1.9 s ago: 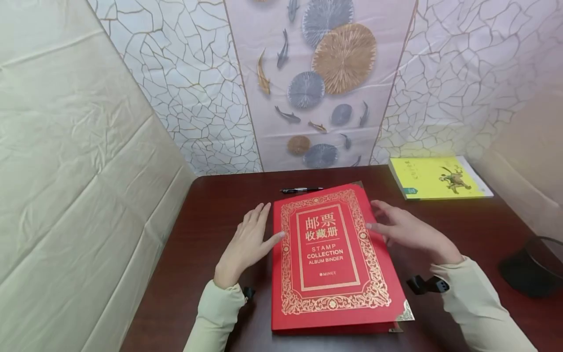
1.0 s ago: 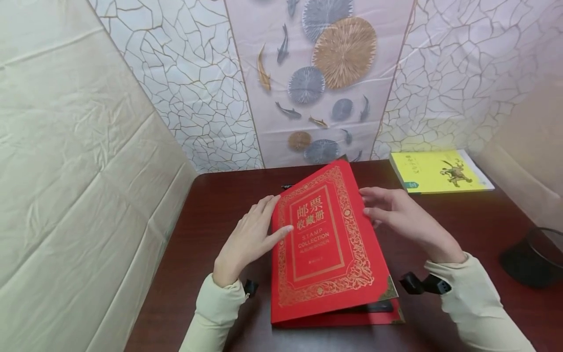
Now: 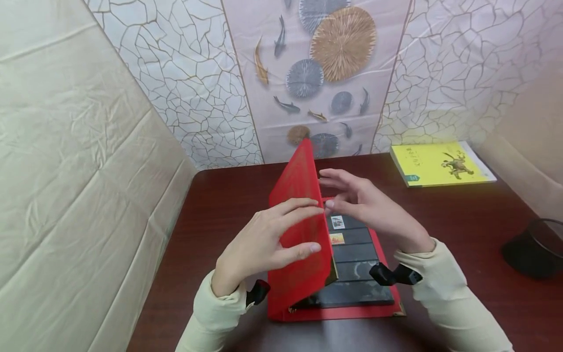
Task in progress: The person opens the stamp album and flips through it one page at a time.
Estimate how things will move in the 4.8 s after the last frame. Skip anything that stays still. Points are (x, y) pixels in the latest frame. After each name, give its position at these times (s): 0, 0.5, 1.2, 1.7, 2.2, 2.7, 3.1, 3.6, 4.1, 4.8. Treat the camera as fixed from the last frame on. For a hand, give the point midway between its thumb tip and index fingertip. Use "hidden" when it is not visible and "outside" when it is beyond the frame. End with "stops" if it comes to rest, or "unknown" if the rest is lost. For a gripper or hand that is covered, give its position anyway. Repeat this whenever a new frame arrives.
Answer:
red stamp album binder: (312, 249) (304, 252) (284, 256) (276, 255) (275, 254) (273, 254) (274, 255) stops
black album page with white and orange stamps: (347, 256) (347, 256) (347, 256) (347, 256) (347, 256) (347, 256) (347, 256) (347, 256) (347, 256) (329, 239)
left hand: (324, 229) (316, 238) (288, 242) (270, 249) (239, 252) (214, 251) (192, 255) (180, 266) (183, 277) (197, 282)
right hand: (326, 190) (315, 199) (337, 205) (343, 213) (351, 218) stops

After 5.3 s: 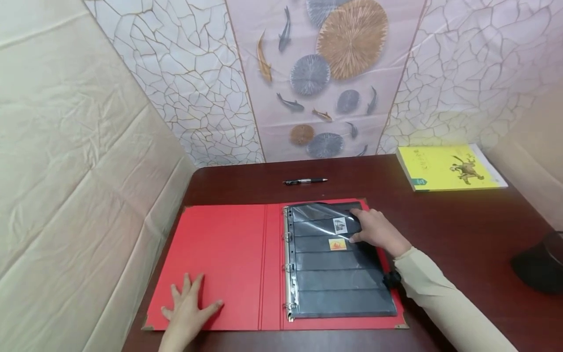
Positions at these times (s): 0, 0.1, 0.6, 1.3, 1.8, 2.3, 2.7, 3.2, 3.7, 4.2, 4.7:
black album page with white and orange stamps: (340, 258) (339, 258) (341, 256) (339, 255) (339, 253) (338, 251) (335, 247) (328, 243) (315, 241) (307, 242) (297, 244)
left hand: (219, 286) (226, 286) (235, 292) (235, 291) (234, 291) (234, 290) (234, 290) (234, 290) (233, 286) (232, 263) (247, 236)
right hand: (353, 226) (353, 225) (355, 221) (364, 212) (372, 224) (374, 231) (372, 226) (357, 215) (330, 210) (316, 208) (299, 207)

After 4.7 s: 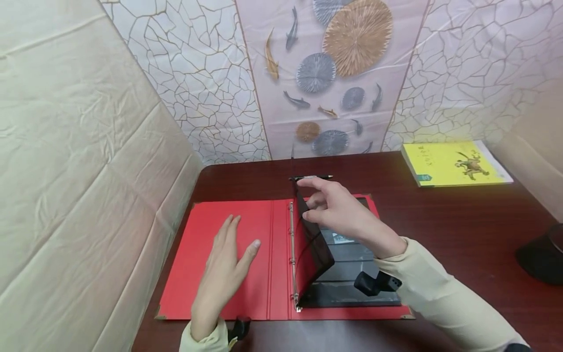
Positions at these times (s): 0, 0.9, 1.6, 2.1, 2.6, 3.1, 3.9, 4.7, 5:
black album page with white and orange stamps: (304, 235) (276, 228) (277, 231) (273, 233) (263, 239) (256, 245) (251, 254) stops
left hand: (256, 229) (284, 222) (284, 225) (275, 230) (258, 237) (245, 243) (227, 258) (229, 275) (233, 273)
right hand: (306, 199) (274, 206) (304, 189) (334, 192) (349, 208) (355, 213) stops

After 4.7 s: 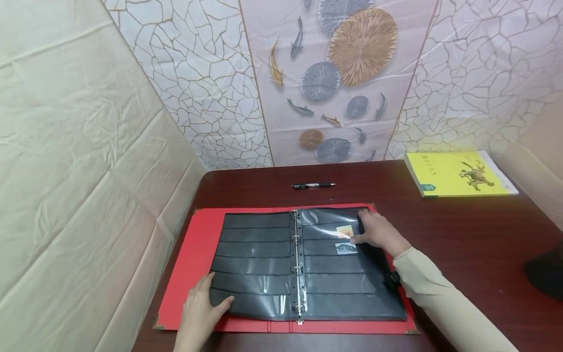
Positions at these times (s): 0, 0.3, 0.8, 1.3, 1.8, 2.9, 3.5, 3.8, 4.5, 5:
black album page with orange and light blue stamps: (349, 263) (349, 263) (350, 263) (350, 262) (349, 260) (342, 249) (333, 240) (326, 239) (315, 239) (303, 241)
left hand: (229, 283) (233, 282) (243, 270) (256, 277) (257, 278) (257, 277) (256, 275) (258, 270) (277, 245) (293, 237)
right hand: (358, 226) (358, 225) (358, 223) (368, 221) (382, 229) (374, 224) (359, 215) (348, 211) (323, 205) (300, 206)

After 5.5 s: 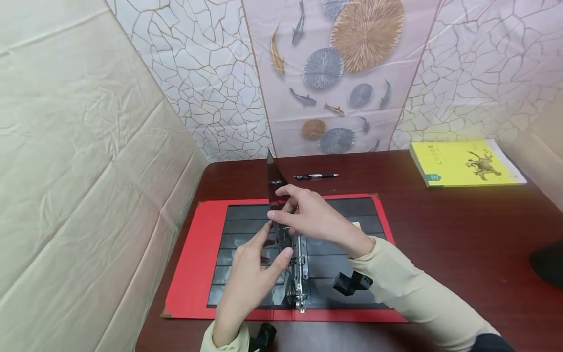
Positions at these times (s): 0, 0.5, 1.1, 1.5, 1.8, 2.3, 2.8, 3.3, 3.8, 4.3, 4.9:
black album page with orange and light blue stamps: (282, 231) (277, 234) (274, 236) (270, 237) (265, 240) (258, 244) (254, 248) (254, 252) (256, 255) stops
left hand: (288, 231) (276, 229) (272, 235) (259, 238) (247, 240) (232, 247) (221, 250) (226, 255) (227, 265) (232, 273) (251, 270)
right hand: (279, 203) (318, 198) (355, 211) (362, 218) stops

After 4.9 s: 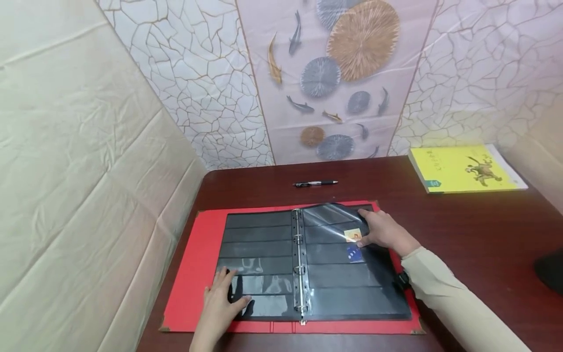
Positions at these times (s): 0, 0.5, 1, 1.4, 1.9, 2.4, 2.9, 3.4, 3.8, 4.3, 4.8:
black album page with yellow and dark blue stamps: (352, 261) (352, 261) (351, 260) (351, 259) (350, 255) (346, 249) (340, 244) (328, 239) (317, 239) (306, 240) (288, 240)
left hand: (250, 279) (263, 276) (264, 279) (265, 279) (264, 279) (261, 272) (265, 259) (277, 240) (285, 229) (290, 223) (289, 230)
right hand: (361, 226) (363, 224) (373, 223) (387, 231) (385, 234) (377, 223) (367, 216) (345, 207) (324, 201) (301, 201) (279, 205)

